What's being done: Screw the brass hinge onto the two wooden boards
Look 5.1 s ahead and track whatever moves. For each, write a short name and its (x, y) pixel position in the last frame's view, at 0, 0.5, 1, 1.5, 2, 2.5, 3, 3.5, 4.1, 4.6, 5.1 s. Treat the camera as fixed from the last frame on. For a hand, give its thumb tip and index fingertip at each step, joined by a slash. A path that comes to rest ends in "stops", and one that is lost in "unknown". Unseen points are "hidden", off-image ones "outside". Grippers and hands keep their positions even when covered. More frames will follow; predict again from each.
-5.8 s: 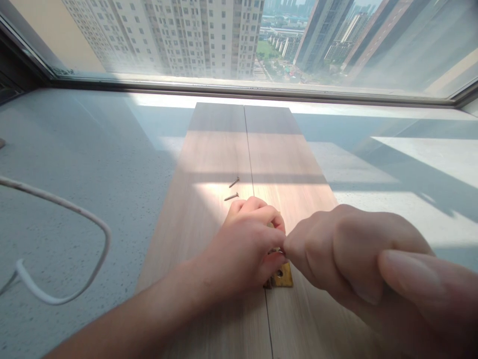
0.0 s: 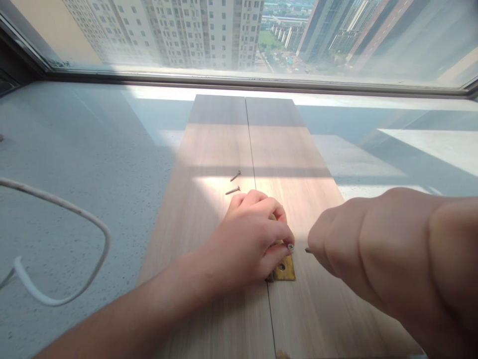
black-handled screwdriver: (344, 255) (342, 257) (341, 258) (339, 260) (375, 173) (345, 199) (325, 210) (336, 211) (357, 237) hidden hidden
left hand: (283, 241)/(281, 255) (284, 242)/(284, 254) (285, 241)/(279, 254) (270, 233)/(275, 208) (185, 258)/(184, 208) (195, 194)/(185, 163) (198, 196)/(191, 167) (198, 199)/(191, 170) (195, 200)/(191, 172) (192, 200)/(192, 174) (191, 199)/(193, 176)

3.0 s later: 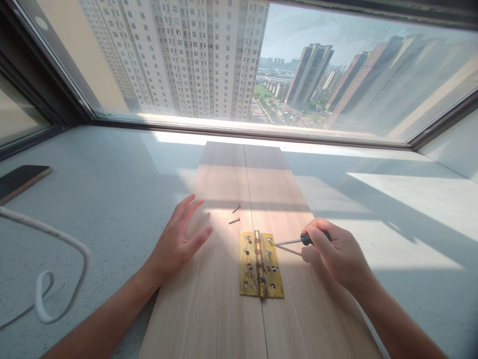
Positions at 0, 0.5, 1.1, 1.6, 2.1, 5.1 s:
black-handled screwdriver: (305, 239) (312, 240) (321, 258) hidden hidden hidden
left hand: (210, 225)/(205, 201) (210, 227)/(204, 203) (208, 228)/(205, 205) (205, 228)/(205, 207) (204, 227)/(205, 208) (204, 228)/(205, 212)
right hand: (311, 229)/(309, 243) (313, 226)/(312, 245) (314, 263)/(309, 261) unknown

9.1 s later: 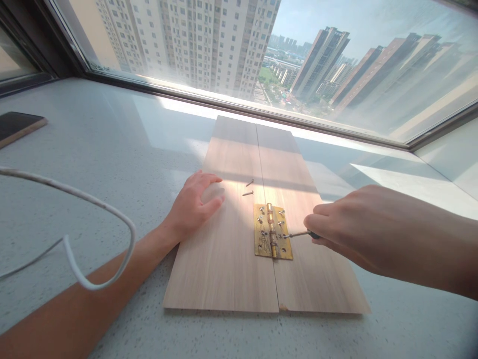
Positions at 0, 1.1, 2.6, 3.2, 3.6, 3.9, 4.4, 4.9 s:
black-handled screwdriver: (311, 233) (314, 228) (304, 233) (301, 234) (297, 235) (300, 233) (303, 233) (306, 233)
right hand: (333, 231)/(341, 246) (323, 229)/(337, 237) (328, 246)/(323, 259) (315, 235)/(314, 244) (314, 240)/(309, 251) (317, 235)/(315, 237) (328, 243)/(330, 259) (319, 236)/(317, 243)

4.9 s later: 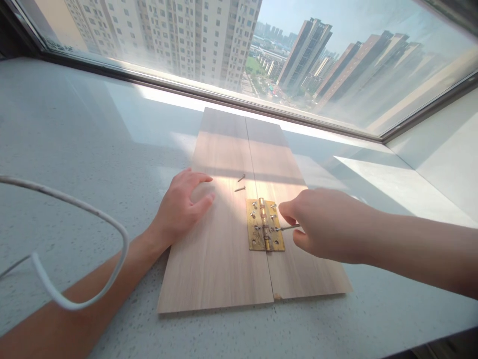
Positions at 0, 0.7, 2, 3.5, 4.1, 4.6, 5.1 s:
black-handled screwdriver: (299, 225) (292, 225) hidden (308, 212) (313, 198) (314, 204) (336, 198)

